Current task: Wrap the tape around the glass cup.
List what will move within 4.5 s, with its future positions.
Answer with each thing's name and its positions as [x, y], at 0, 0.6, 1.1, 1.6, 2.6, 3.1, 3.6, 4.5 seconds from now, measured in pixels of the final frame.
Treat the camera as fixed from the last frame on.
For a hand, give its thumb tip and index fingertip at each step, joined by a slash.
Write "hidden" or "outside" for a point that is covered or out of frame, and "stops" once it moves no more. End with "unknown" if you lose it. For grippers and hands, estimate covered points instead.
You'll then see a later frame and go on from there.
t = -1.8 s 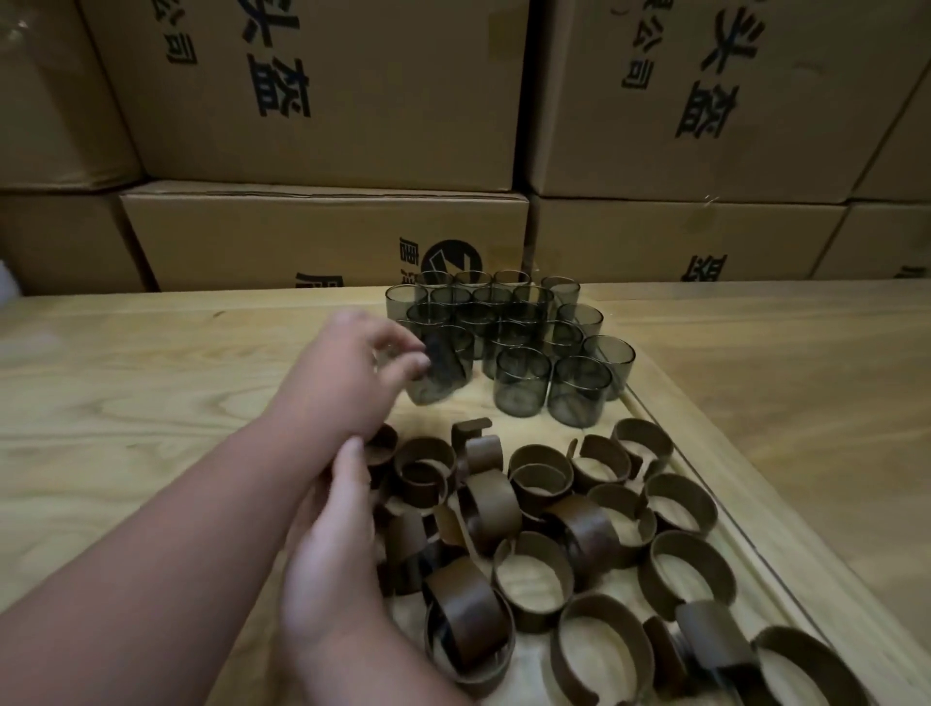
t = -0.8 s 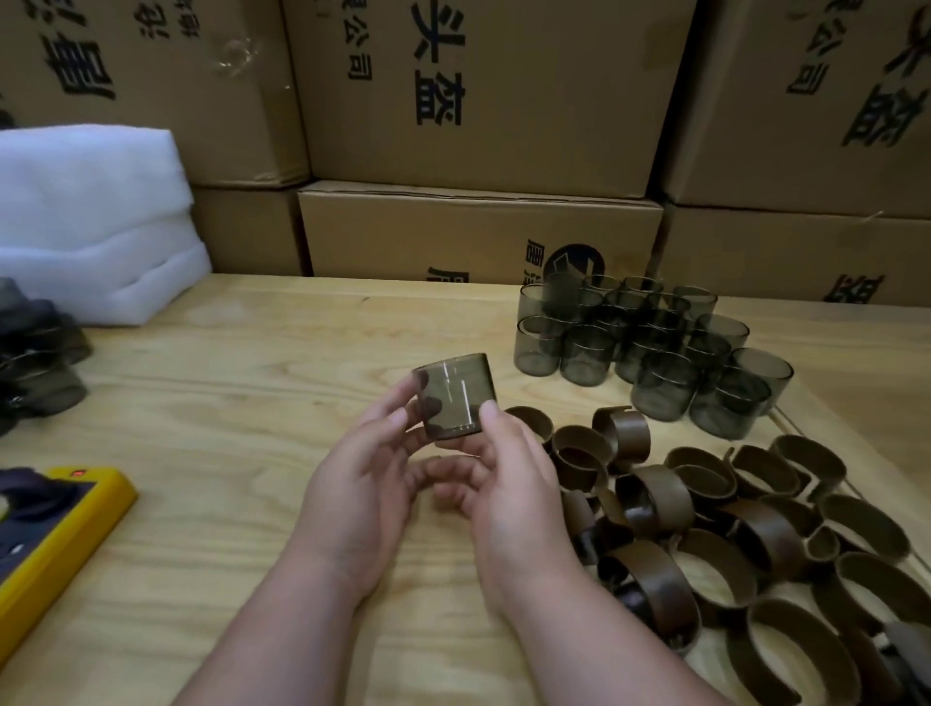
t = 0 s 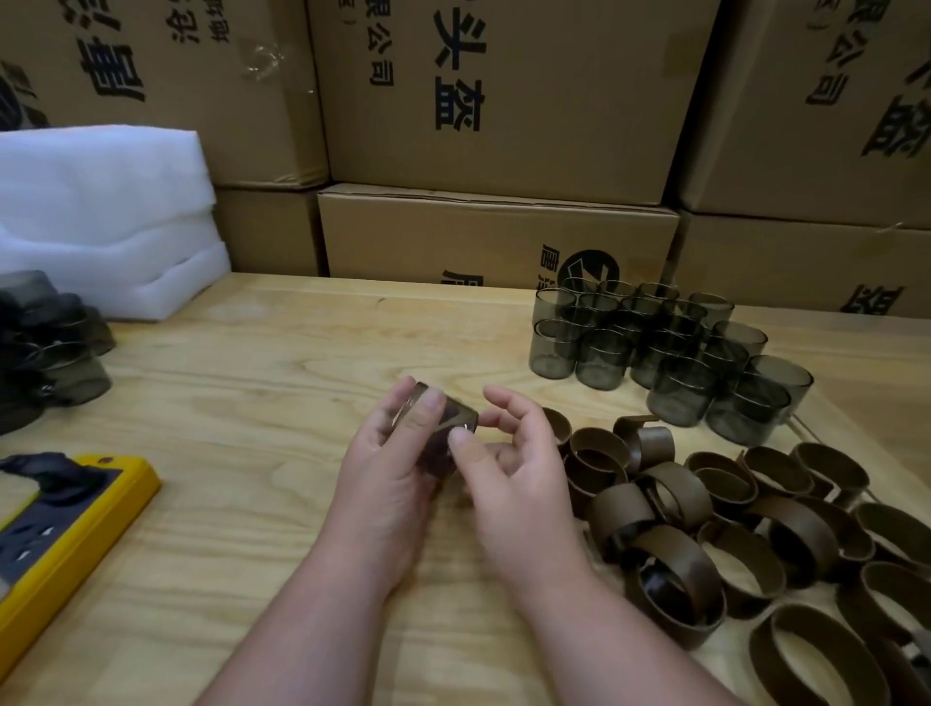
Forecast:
smoky glass cup: [438, 429] [460, 426] [453, 432] [472, 415] [441, 417] [459, 425] [472, 434] [439, 421]
left hand: [441, 399]/[430, 381] [454, 397]/[453, 372] [399, 383]/[443, 373] [433, 398]/[453, 392] [404, 389]/[452, 398] [424, 393]/[482, 410] [450, 406]/[487, 419] [398, 377]/[447, 387]
right hand: [453, 437]/[475, 391] [468, 420]/[481, 394] [431, 433]/[468, 397] [436, 433]/[494, 380] [471, 424]/[468, 392] [414, 460]/[480, 404] [517, 402]/[477, 385] [424, 451]/[484, 376]

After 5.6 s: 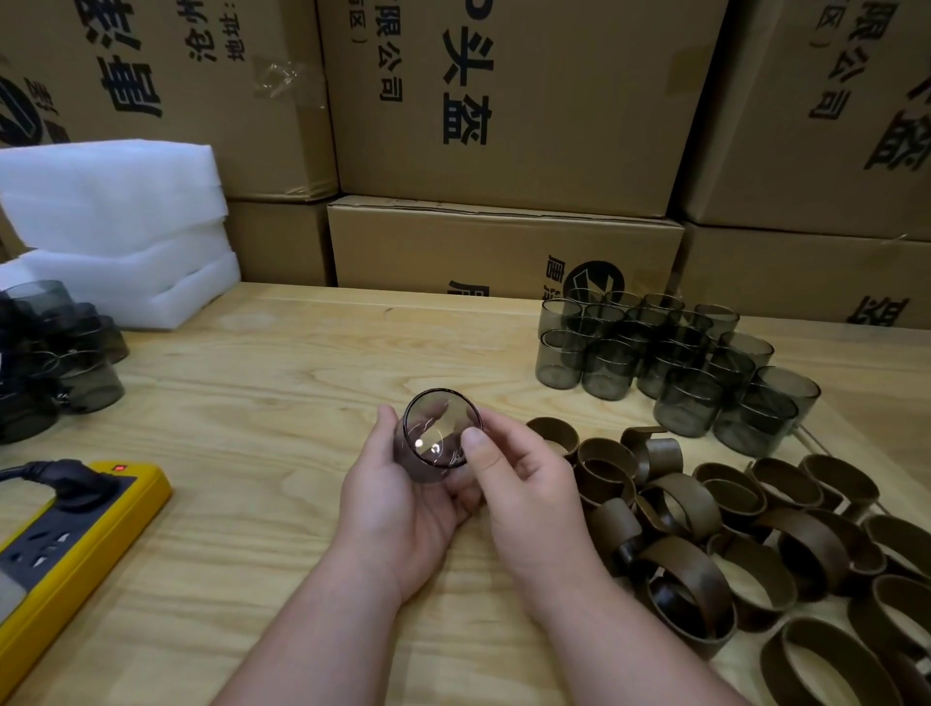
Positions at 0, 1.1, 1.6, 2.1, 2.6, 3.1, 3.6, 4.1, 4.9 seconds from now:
smoky glass cup: [438, 434] [465, 447] [475, 443] [484, 440] [384, 441] [412, 438] [446, 453] [456, 451] [461, 473]
curled brown tape band: [554, 438] [554, 438] [554, 438] [554, 438] [554, 438] [542, 437] [515, 427] [483, 409] [453, 423]
left hand: [389, 402]/[469, 407] [430, 395]/[478, 412] [452, 398]/[469, 408] [455, 405]/[473, 400] [346, 400]/[401, 393] [411, 389]/[414, 393] [479, 441]/[477, 416] [474, 456]/[474, 386] [458, 441]/[434, 403]
right hand: [456, 433]/[457, 410] [505, 412]/[478, 424] [473, 438]/[471, 410] [492, 425]/[489, 407] [441, 453]/[471, 407] [475, 456]/[497, 418] [505, 447]/[495, 418] [494, 447]/[462, 418] [458, 447]/[478, 406]

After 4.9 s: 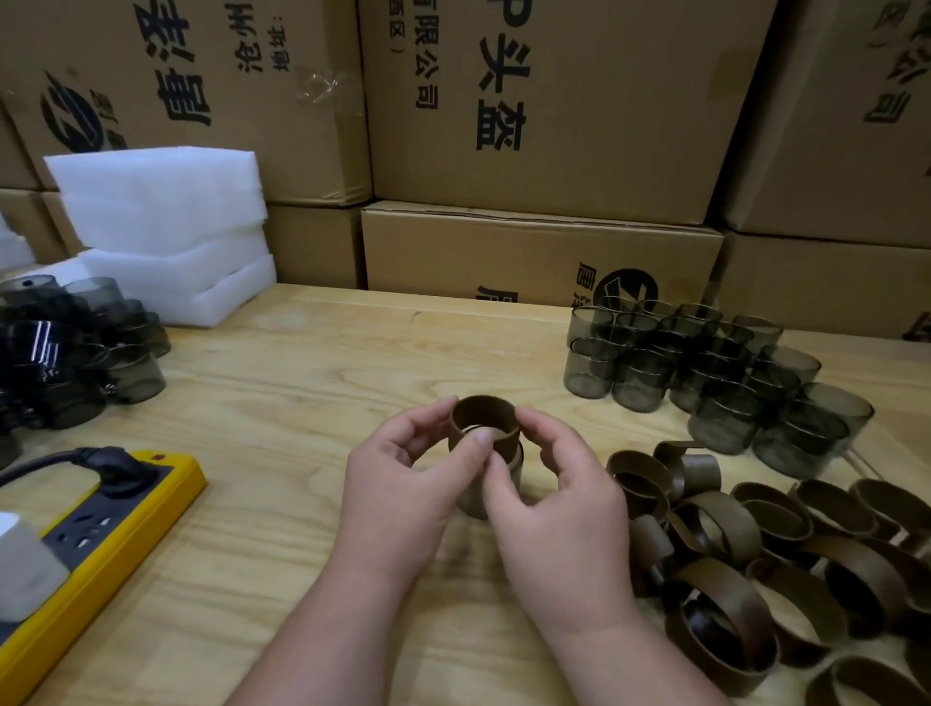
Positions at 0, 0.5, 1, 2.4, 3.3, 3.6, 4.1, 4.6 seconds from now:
smoky glass cup: [487, 480] [494, 468] [493, 461] [534, 445] [502, 432] [499, 433] [504, 432] [508, 428]
curled brown tape band: [483, 428] [495, 436] [495, 429] [534, 416] [495, 413] [494, 413] [497, 414] [506, 448]
left hand: [485, 447]/[462, 408] [487, 461]/[471, 415] [477, 442]/[471, 407] [535, 494]/[515, 401] [491, 453]/[488, 402] [482, 450]/[479, 408] [488, 446]/[482, 411] [479, 412]/[484, 403]
right hand: [484, 454]/[506, 412] [507, 463]/[513, 414] [510, 451]/[523, 402] [553, 429]/[544, 427] [529, 433]/[527, 416] [516, 427]/[522, 427] [534, 425]/[528, 419] [546, 418]/[536, 414]

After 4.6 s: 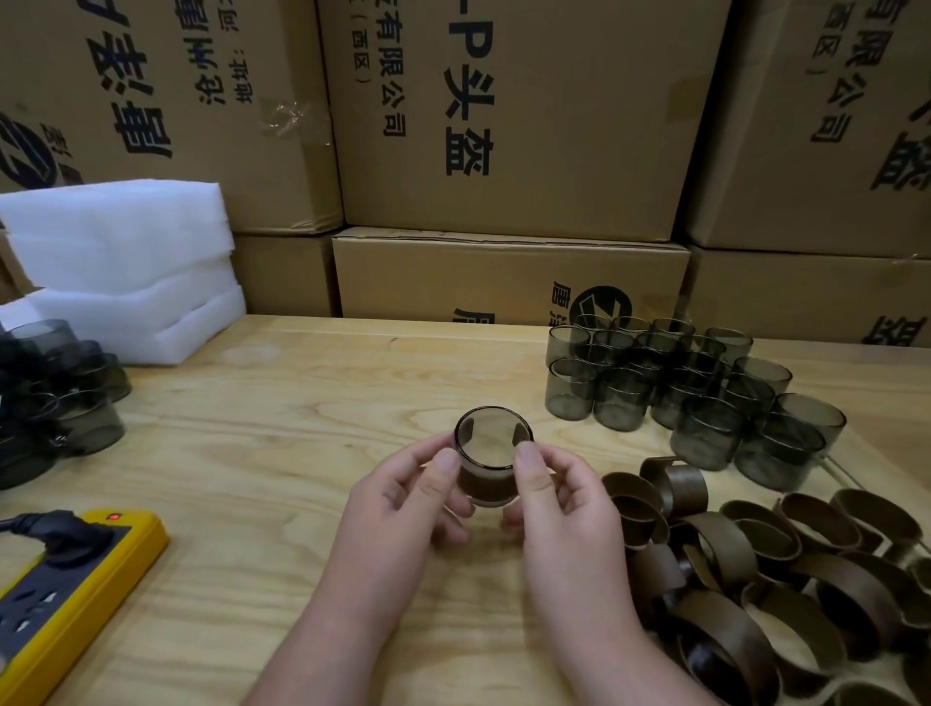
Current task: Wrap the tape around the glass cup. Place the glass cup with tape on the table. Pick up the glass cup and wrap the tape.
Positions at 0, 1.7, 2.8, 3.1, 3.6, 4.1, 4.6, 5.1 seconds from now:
smoky glass cup: [492, 456] [382, 379] stops
curled brown tape band: [490, 479] [382, 387] stops
smoky glass cup: [780, 453] [780, 453] [780, 451] [780, 450] [792, 422] [457, 469] [423, 460] [452, 505]

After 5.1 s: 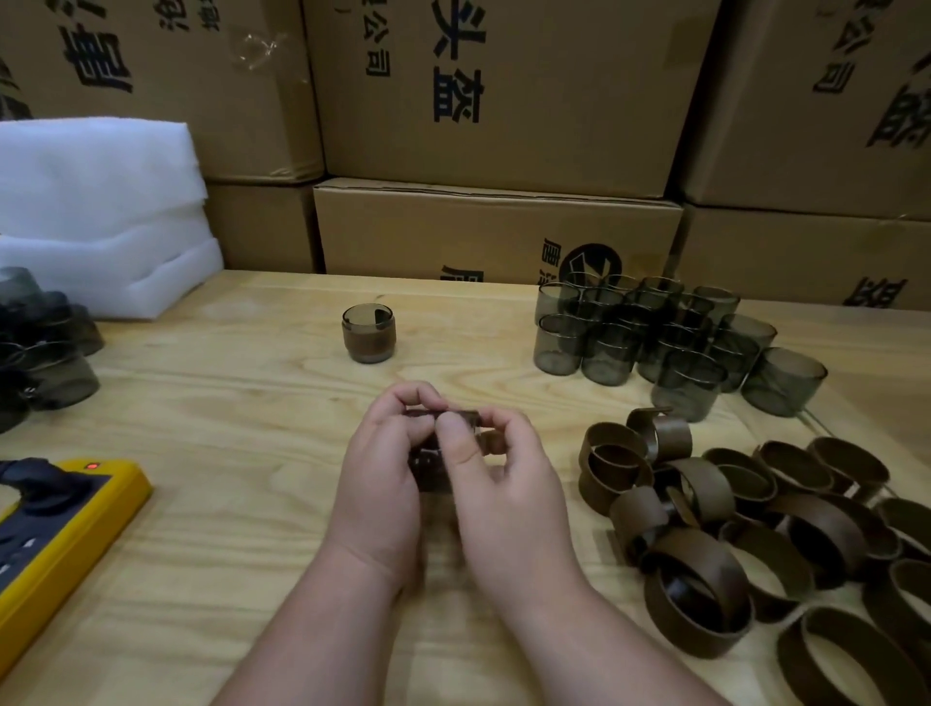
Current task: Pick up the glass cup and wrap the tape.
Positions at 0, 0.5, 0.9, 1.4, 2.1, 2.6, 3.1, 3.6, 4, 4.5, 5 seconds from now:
smoky glass cup: [441, 448] [442, 439] [447, 444] [434, 432] [442, 420] [486, 394] [452, 431] [410, 422] [425, 425] [467, 394] [479, 413]
left hand: [431, 430]/[448, 415] [426, 385]/[452, 388] [440, 391]/[461, 396] [408, 374]/[437, 385] [364, 372]/[424, 375] [365, 411]/[421, 384] [474, 408]/[458, 368] [404, 376]/[409, 366] [425, 376]/[417, 366] [502, 437]/[465, 370] [500, 457]/[476, 372]
right hand: [445, 419]/[455, 418] [437, 453]/[458, 401] [457, 416]/[453, 415] [430, 444]/[453, 387] [427, 468]/[455, 407] [463, 426]/[516, 378] [503, 399]/[454, 413] [392, 473]/[429, 396] [424, 440]/[446, 388] [471, 422]/[492, 376] [438, 429]/[484, 386]

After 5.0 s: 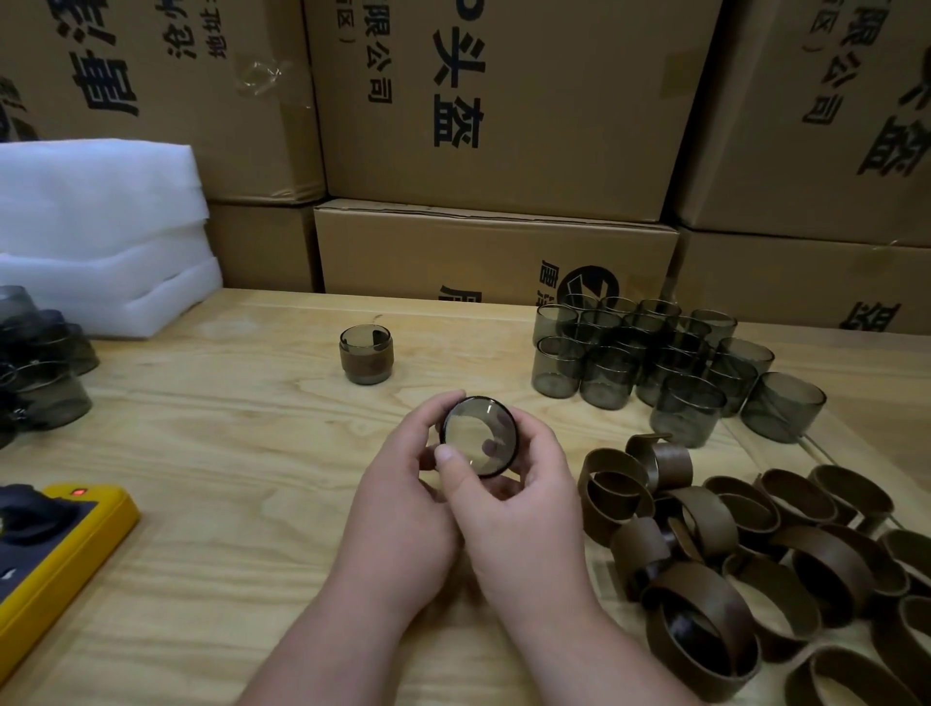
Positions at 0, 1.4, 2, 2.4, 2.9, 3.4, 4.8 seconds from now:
smoky glass cup: [477, 437] [465, 433] [491, 456] [495, 464] [499, 467] [469, 447] [463, 464]
left hand: [498, 485]/[474, 398] [493, 469]/[464, 398] [519, 515]/[500, 419] [497, 522]/[508, 426] [512, 521]/[522, 430] [522, 500]/[474, 411] [440, 418]/[466, 434]
right hand: [435, 457]/[482, 412] [467, 439]/[467, 417] [535, 428]/[511, 455] [475, 416]/[510, 430] [512, 410]/[486, 431] [524, 436]/[512, 385] [487, 441]/[434, 423]

